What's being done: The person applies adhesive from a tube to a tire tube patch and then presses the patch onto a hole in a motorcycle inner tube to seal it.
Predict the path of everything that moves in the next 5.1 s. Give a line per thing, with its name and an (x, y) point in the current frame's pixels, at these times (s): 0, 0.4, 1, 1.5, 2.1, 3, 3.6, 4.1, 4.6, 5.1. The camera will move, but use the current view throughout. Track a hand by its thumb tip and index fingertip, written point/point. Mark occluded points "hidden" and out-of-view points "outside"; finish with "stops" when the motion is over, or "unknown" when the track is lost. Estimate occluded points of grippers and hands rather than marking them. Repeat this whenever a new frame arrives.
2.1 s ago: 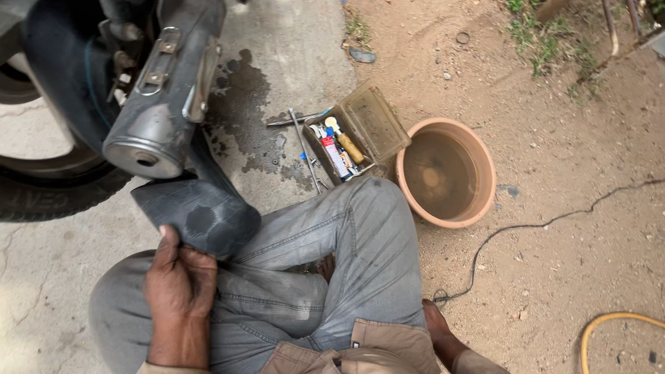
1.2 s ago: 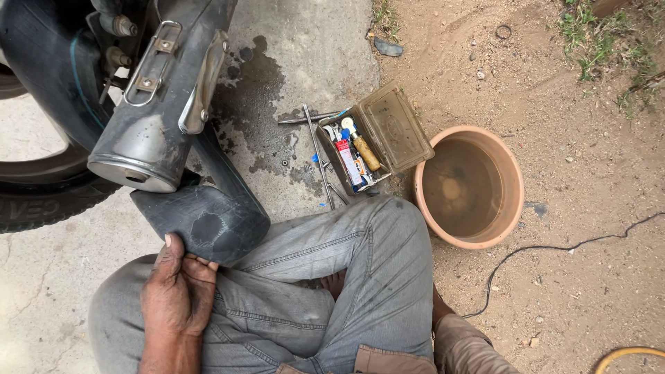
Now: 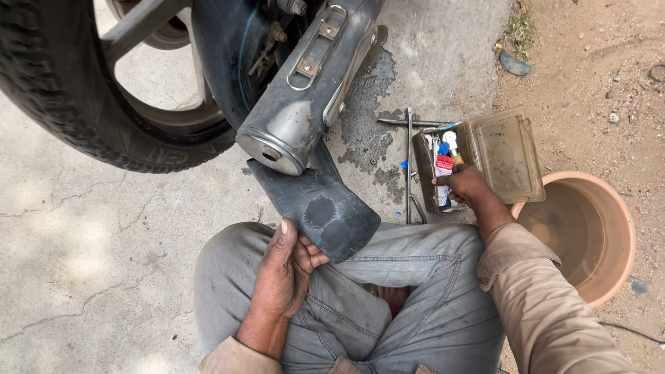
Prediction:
black rubber inner tube: (320, 208) (289, 211) (276, 126) (273, 137) stops
red and white adhesive tube: (444, 180) (488, 173) (448, 226) (447, 246) (399, 283) (347, 311) (333, 329) (318, 206) (258, 210) (263, 204)
left hand: (282, 219)/(312, 220) (236, 227)/(278, 224) (281, 136)/(273, 133) (152, 206)/(192, 198) (37, 285)/(149, 193) (302, 217)/(292, 235) (296, 218)/(291, 230) (218, 187)/(247, 184) (227, 191)/(256, 182) (226, 195)/(253, 183)
right hand: (435, 183)/(445, 181) (478, 164)/(485, 160) (433, 191)/(435, 183) (435, 203)/(433, 199) (420, 201)/(401, 198) (393, 210)/(373, 206) (389, 203)/(366, 202) (387, 134)/(364, 137) (350, 137)/(349, 131) (354, 130)/(354, 126)

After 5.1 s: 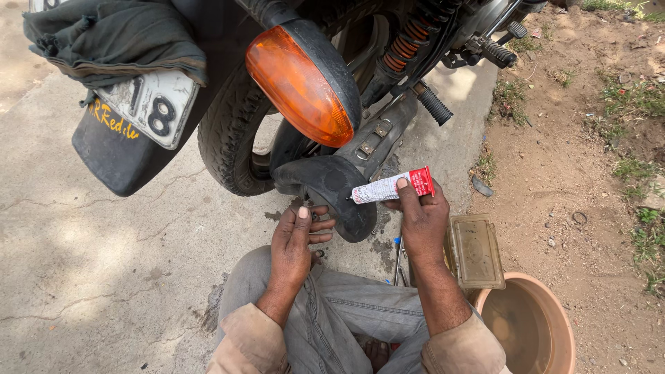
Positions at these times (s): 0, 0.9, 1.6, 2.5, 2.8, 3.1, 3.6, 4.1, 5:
black rubber inner tube: (332, 187) (332, 187) (332, 187) (332, 187) (332, 187) (332, 187) (332, 187) (337, 183) (353, 212)
red and white adhesive tube: (392, 188) (387, 163) (382, 162) (382, 210) (390, 220) (400, 234) (396, 235) (450, 221) (424, 248)
left hand: (303, 210)/(318, 208) (302, 214)/(315, 220) (301, 214)/(314, 223) (328, 204)/(341, 223) (346, 214)/(339, 227) (366, 235)/(362, 223) (357, 226)/(349, 238) (311, 173)/(328, 197) (348, 223)/(362, 222)
right hand: (406, 181)/(404, 180) (402, 152)/(399, 154) (391, 152)/(394, 148) (409, 206)/(391, 205) (412, 219)/(391, 218) (417, 232)/(396, 230) (420, 233)/(398, 229) (453, 223)/(432, 218) (395, 253)/(402, 236)

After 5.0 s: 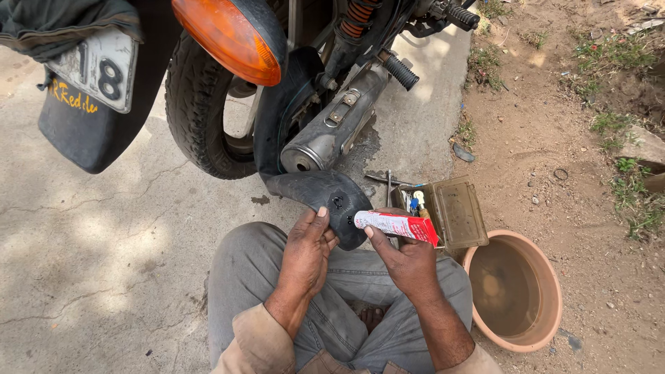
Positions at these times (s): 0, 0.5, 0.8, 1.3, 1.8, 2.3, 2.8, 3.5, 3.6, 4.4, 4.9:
red and white adhesive tube: (396, 225) (387, 219) (383, 221) (382, 217) (383, 218) (382, 231) (379, 220) (380, 202) (372, 210) (376, 207) (380, 207)
left hand: (321, 208)/(336, 206) (337, 225)/(337, 214) (337, 226)/(338, 218) (333, 225)/(338, 210) (332, 224)/(335, 210) (329, 222)/(334, 203) (331, 221)/(335, 217) (325, 220)/(335, 220) (326, 215)/(333, 223) (320, 221)/(328, 228) (319, 219)/(329, 221)
right hand: (369, 233)/(374, 216) (363, 230)/(368, 215) (360, 233)/(365, 217) (361, 230)/(365, 213) (359, 231)/(363, 215) (361, 239)/(364, 221) (358, 231)/(361, 212) (352, 217)/(357, 200) (350, 220)/(355, 203) stops

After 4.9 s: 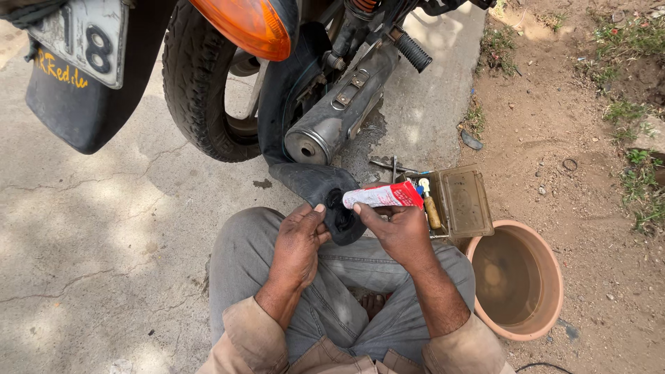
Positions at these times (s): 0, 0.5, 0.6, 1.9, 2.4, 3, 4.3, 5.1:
red and white adhesive tube: (382, 196) (378, 190) (375, 199) (374, 192) (373, 192) (382, 179) (390, 205) (480, 184)
left hand: (319, 207)/(330, 209) (323, 211)/(331, 214) (323, 209)/(336, 211) (323, 209)/(333, 212) (319, 206)/(326, 213) (320, 209)/(323, 220) (312, 198)/(319, 212) (302, 197)/(320, 197)
right hand: (353, 212)/(358, 194) (351, 208)/(355, 190) (353, 210)/(356, 193) (351, 209)/(354, 192) (351, 208)/(355, 193) (356, 201)/(355, 193) (358, 225)/(361, 217) (464, 191)/(463, 191)

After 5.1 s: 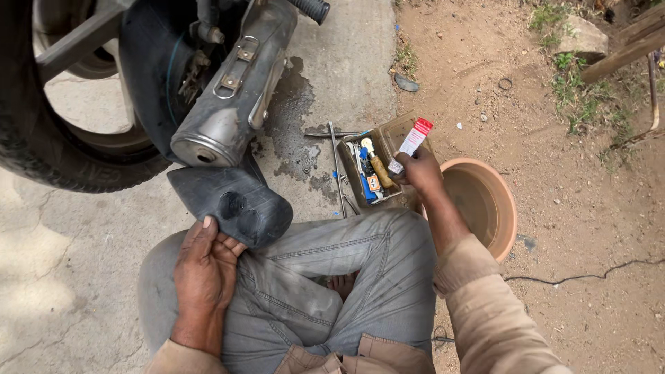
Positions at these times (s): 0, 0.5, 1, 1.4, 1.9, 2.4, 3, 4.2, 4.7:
black rubber inner tube: (231, 204) (237, 218) (239, 223) (236, 221) (238, 215) (239, 223) (244, 222) (239, 228) (240, 231)
red and white adhesive tube: (410, 144) (369, 171) (369, 171) (369, 171) (369, 171) hidden hidden hidden hidden
translucent brown lidded toolbox: (382, 163) (382, 163) (382, 163) (382, 163) (381, 166) (364, 170) stops
round blue-backed tire patch: hidden hidden hidden (375, 147) (431, 153) (417, 234) (401, 232) (312, 290) (313, 270)
round blue-backed tire patch: hidden hidden hidden hidden (431, 153) (418, 234) (401, 233) (404, 262) (404, 262)
left hand: (207, 221)/(229, 214) (202, 237)/(222, 213) (209, 235)/(218, 222) (205, 233)/(218, 216) (211, 231)/(232, 227) (211, 238)/(232, 230) (277, 265)/(256, 260) (293, 277)/(268, 260) (293, 281)/(270, 252)
right hand: (396, 155)/(396, 155) (379, 157)/(379, 151) (379, 151)/(370, 145) (379, 144)/(379, 147) (441, 145)/(441, 150) (420, 227)/(420, 232) (410, 229)/(405, 228) (321, 294)/(318, 257) (321, 274)/(310, 261)

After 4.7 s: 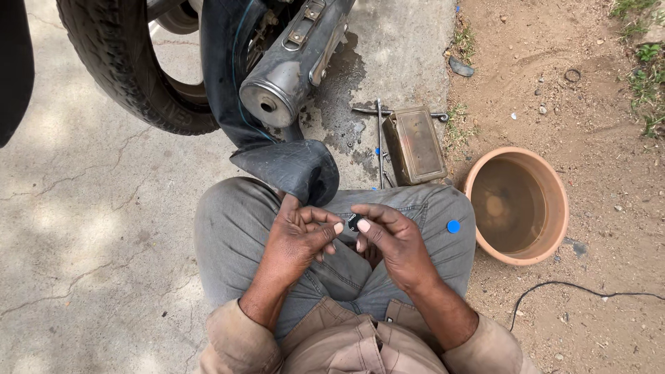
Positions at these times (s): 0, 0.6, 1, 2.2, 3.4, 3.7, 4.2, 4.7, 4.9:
round blue-backed tire patch: (355, 221) (350, 223) (347, 226) (333, 220) (350, 226) (347, 228) (341, 232) stops
left hand: (336, 226)/(316, 197) (341, 229)/(320, 201) (339, 232)/(319, 208) (321, 228)/(307, 210) (329, 225)/(304, 215) (334, 231)/(315, 207) (331, 230)/(312, 210) (328, 232)/(307, 219) (328, 232)/(312, 214)
right hand: (363, 226)/(354, 213) (360, 225)/(350, 212) (354, 226)/(346, 214) (397, 290)/(400, 290) (360, 228)/(354, 214) (359, 230)/(354, 211) (353, 229)/(347, 226) (349, 230)/(340, 228) (352, 227)/(347, 227)

